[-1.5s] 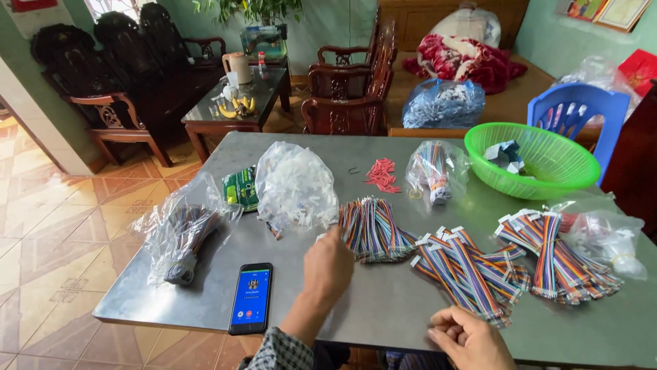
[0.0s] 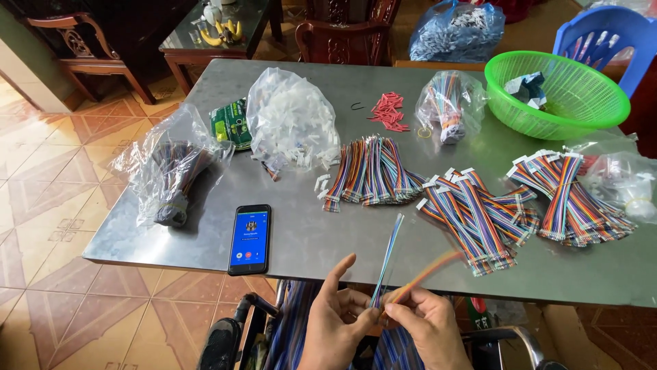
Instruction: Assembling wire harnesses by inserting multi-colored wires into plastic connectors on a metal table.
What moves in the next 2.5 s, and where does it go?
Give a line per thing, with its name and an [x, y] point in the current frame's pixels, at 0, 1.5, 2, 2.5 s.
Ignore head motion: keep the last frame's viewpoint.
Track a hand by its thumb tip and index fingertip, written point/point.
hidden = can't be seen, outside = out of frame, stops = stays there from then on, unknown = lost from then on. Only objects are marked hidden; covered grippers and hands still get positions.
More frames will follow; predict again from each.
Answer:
multi-colored ribbon wire strip: [386, 293] [416, 308] [415, 323] [419, 332]
right hand: [387, 302]/[384, 307] [407, 285]/[404, 288] [400, 293]/[401, 305] [394, 307]/[396, 322]

